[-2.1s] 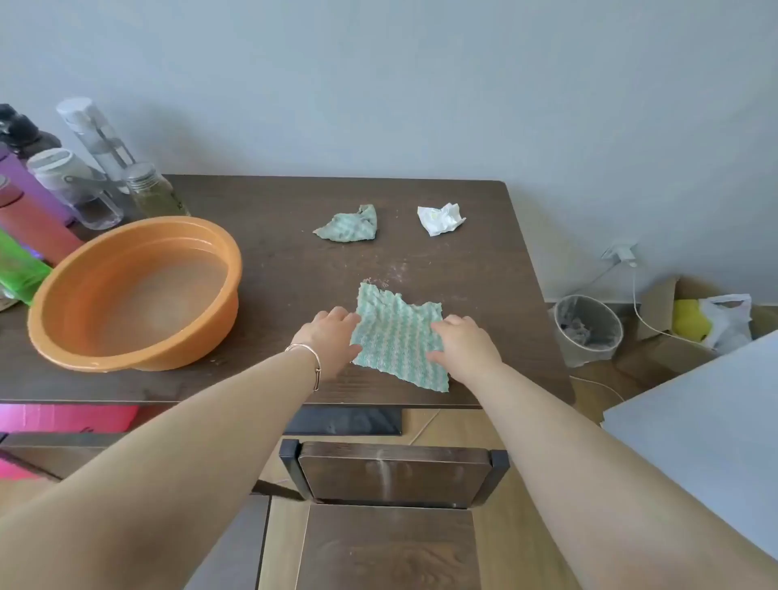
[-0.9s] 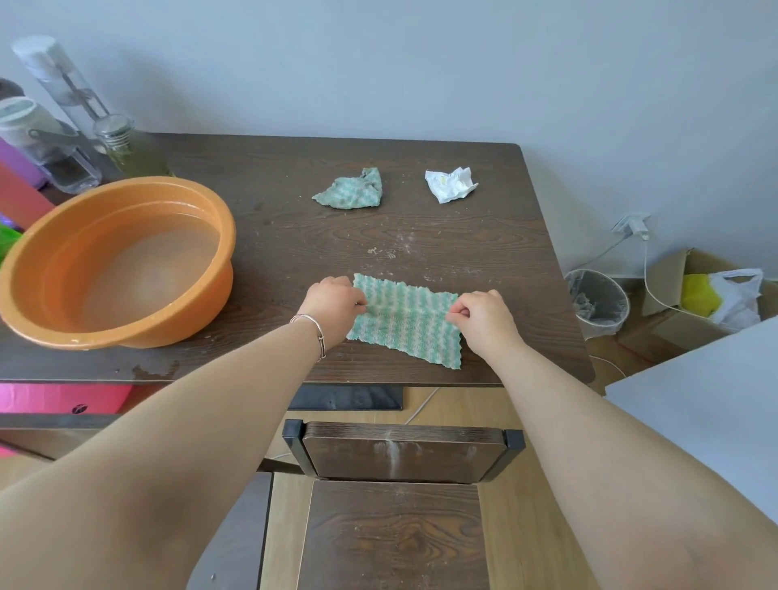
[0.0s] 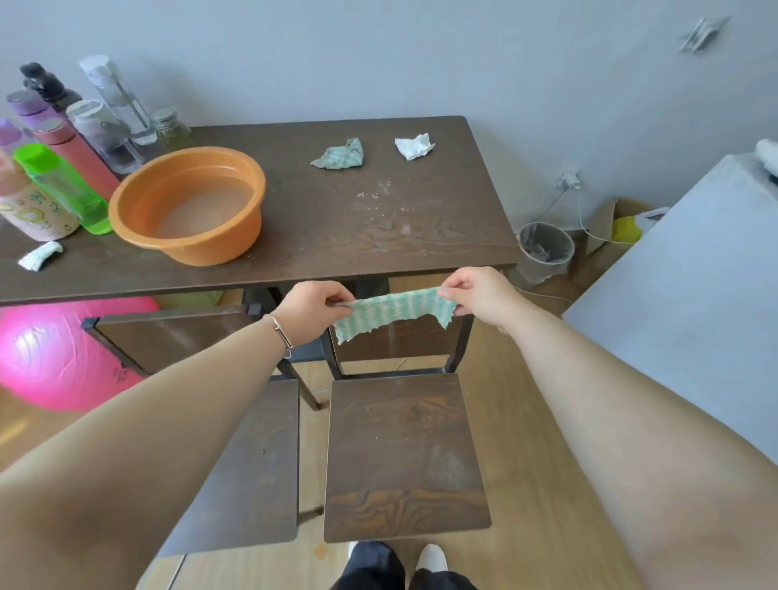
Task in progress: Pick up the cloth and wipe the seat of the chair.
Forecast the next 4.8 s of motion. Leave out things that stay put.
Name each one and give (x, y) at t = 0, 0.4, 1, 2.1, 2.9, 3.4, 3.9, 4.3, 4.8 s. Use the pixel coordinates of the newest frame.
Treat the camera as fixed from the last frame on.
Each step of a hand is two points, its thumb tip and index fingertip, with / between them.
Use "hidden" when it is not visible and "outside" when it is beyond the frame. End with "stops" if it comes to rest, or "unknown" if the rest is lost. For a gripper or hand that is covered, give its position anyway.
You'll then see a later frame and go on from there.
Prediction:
green and white striped cloth: (394, 309) (415, 411) (410, 494) (400, 452) (375, 456) (371, 447) (334, 396) (332, 456) (333, 538)
left hand: (349, 309)/(353, 306) (372, 418)/(375, 414) (377, 497)/(379, 492) (367, 454)/(355, 424) (344, 464)/(328, 435) (337, 464)/(321, 436) (316, 456)/(299, 428) (311, 472)/(291, 445) (310, 506)/(290, 476)
right hand: (441, 290)/(442, 292) (459, 390)/(458, 388) (445, 481)/(445, 480) (432, 442)/(433, 444) (377, 452)/(378, 441) (373, 445)/(370, 434) (333, 394)/(334, 382) (331, 457)/(330, 459) (338, 540)/(326, 546)

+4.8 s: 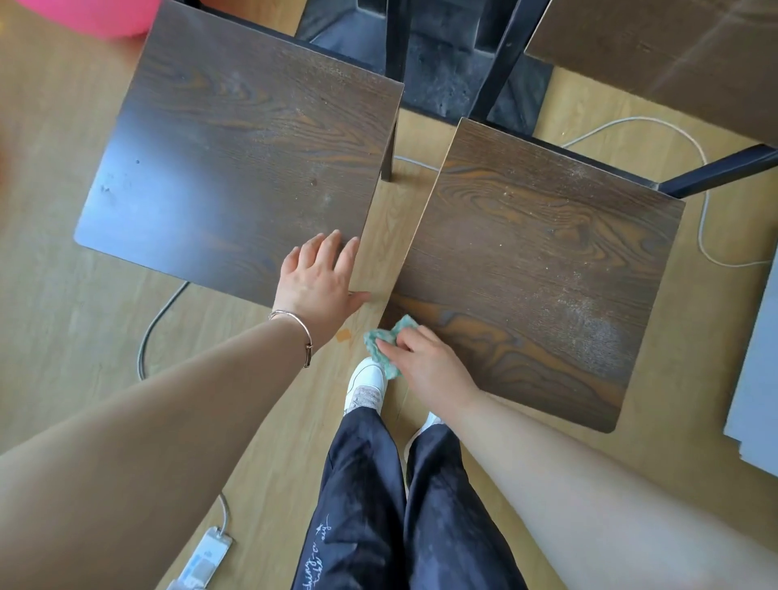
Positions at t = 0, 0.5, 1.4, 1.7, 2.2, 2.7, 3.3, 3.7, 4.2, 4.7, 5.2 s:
green and white striped cloth: (387, 344) (523, 156) (459, 280) (432, 360) (587, 191) (544, 166) (470, 205) (444, 300) (473, 329) (588, 174) (509, 270)
left hand: (369, 290)/(350, 234) (418, 240)/(403, 186) (415, 291)/(405, 240) (406, 318)/(398, 266) (446, 257)/(433, 206) (464, 231)/(451, 179) (423, 245)/(409, 196) (407, 294)/(396, 247) (421, 305)/(408, 261) (496, 252)/(486, 204) (473, 277)/(461, 232)
right hand: (394, 350)/(373, 348) (535, 150)/(530, 137) (464, 285)/(460, 278) (424, 363)/(457, 378) (600, 182)/(597, 179) (558, 154)/(552, 163) (473, 207)/(469, 206) (441, 294)/(456, 313) (477, 331)/(472, 335) (601, 164)/(601, 176) (508, 276)/(515, 289)

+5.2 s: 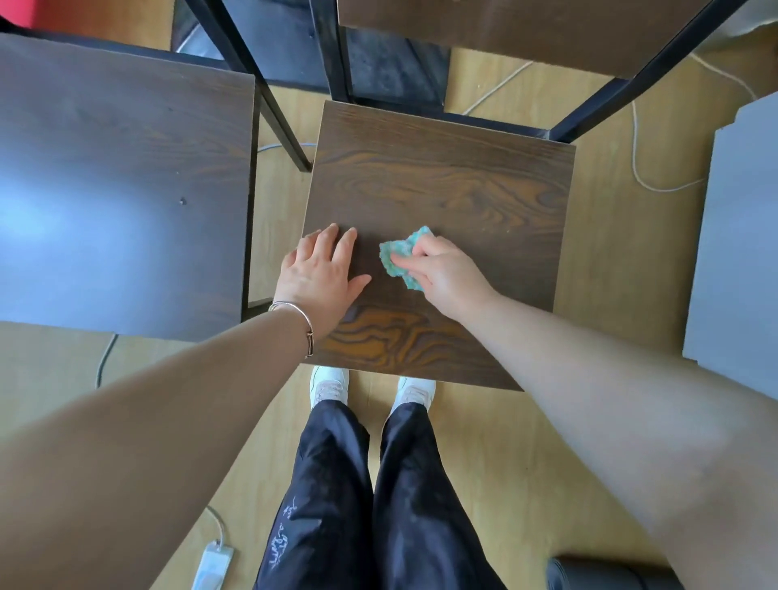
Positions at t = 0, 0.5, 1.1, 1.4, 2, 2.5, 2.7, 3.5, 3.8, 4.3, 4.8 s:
green and white striped cloth: (404, 257) (401, 360) (525, 155) (493, 190) (417, 351) (520, 252) (553, 175) (502, 280) (468, 360) (542, 245) (557, 158)
left hand: (365, 272)/(346, 227) (370, 311)/(355, 266) (411, 234)/(397, 185) (403, 252)/(389, 204) (386, 329)/(376, 284) (413, 299)/(403, 251) (450, 260)/(443, 209) (444, 295)/(440, 246) (435, 338)/(433, 291) (442, 320)/(441, 273) (492, 237)/(488, 187)
right hand: (400, 263)/(416, 274) (404, 368)/(403, 368) (534, 148)/(540, 141) (498, 184)/(498, 183) (426, 360)/(414, 351) (532, 258)/(519, 239) (565, 174)/(558, 164) (511, 282)/(498, 278) (481, 369)/(464, 355) (553, 247)/(546, 246) (564, 152)/(574, 163)

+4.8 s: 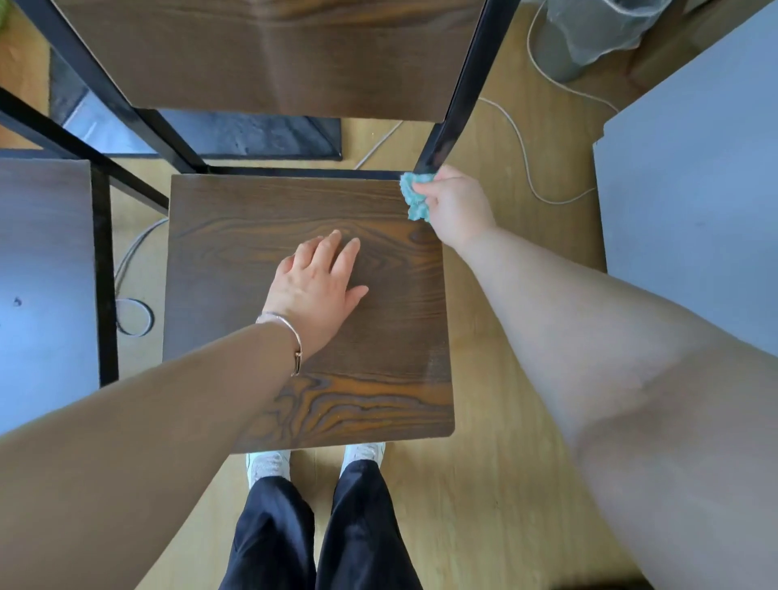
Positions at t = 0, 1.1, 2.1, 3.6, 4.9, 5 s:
green and white striped cloth: (416, 195) (424, 419) (322, 419) (376, 324) (278, 351) (347, 307)
left hand: (363, 283)/(350, 233) (341, 390)/(331, 342) (184, 407)/(171, 354) (204, 354)/(194, 306) (132, 374)/(118, 323) (169, 357)/(155, 307)
right hand: (421, 188)/(432, 198) (442, 429)/(418, 417) (335, 438)/(324, 404) (383, 325)/(383, 315) (297, 357)/(276, 331) (360, 312)/(344, 287)

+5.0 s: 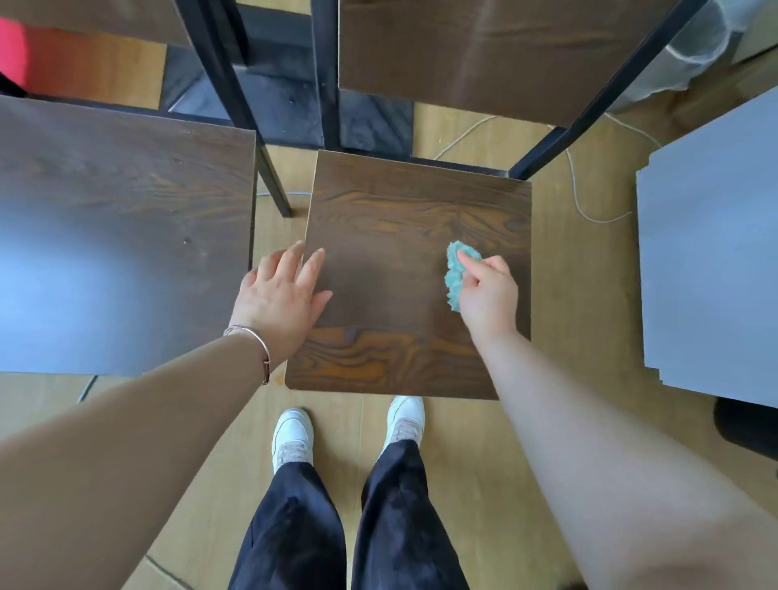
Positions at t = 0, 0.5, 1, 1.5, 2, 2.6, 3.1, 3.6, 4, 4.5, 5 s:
green and white striped cloth: (459, 273) (482, 247) (338, 304) (291, 390) (491, 278) (479, 292) (370, 363) (390, 382) (520, 374) (486, 369) (352, 373)
left hand: (325, 292)/(314, 251) (366, 272)/(356, 233) (287, 284)/(274, 242) (254, 345)/(240, 301) (370, 315)/(359, 271) (395, 296)/(386, 254) (303, 346)/(294, 302) (315, 350)/(307, 307) (411, 335)/(407, 292) (386, 330)/(382, 288) (288, 337)/(275, 297)
right hand: (472, 278)/(458, 256) (488, 246)/(487, 238) (339, 313)/(336, 297) (290, 399)/(286, 393) (503, 276)/(496, 258) (479, 284)/(487, 288) (370, 357)/(380, 362) (388, 380)/(398, 380) (517, 365)/(524, 365) (492, 364)/(495, 371) (359, 370)/(366, 376)

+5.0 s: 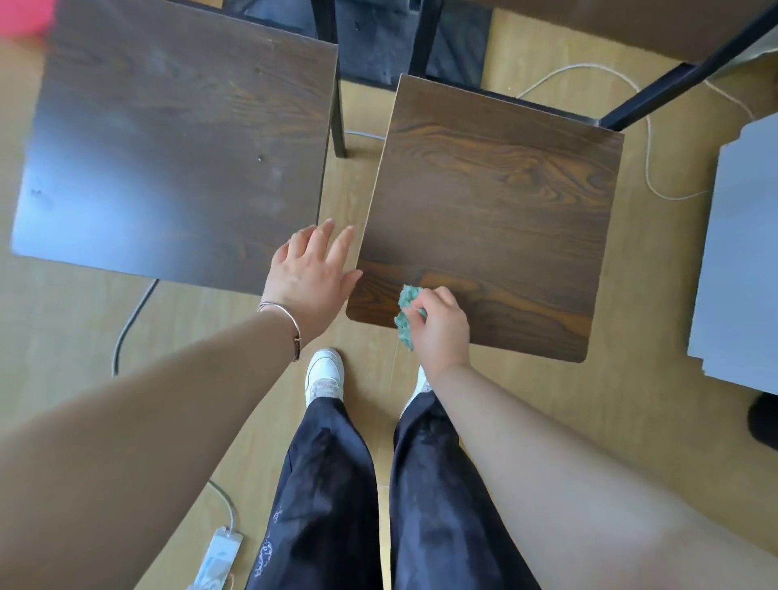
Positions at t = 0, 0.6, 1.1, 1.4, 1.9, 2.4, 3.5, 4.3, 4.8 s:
green and white striped cloth: (407, 314) (386, 312) (604, 211) (591, 209) (480, 223) (405, 297) (529, 338) (328, 316) (422, 275)
left hand: (354, 268)/(344, 226) (343, 255)/(332, 215) (489, 234)/(483, 192) (488, 221)/(482, 180) (420, 245)/(411, 205) (368, 289)/(359, 248) (445, 283)/(446, 242) (299, 265)/(289, 225) (348, 259)/(338, 223)
right hand: (414, 313)/(421, 319) (394, 312)/(399, 316) (610, 203)/(613, 205) (598, 202)/(600, 203) (489, 221)/(487, 222) (411, 306)/(410, 301) (535, 337)/(535, 333) (337, 318)/(336, 313) (426, 268)/(425, 260)

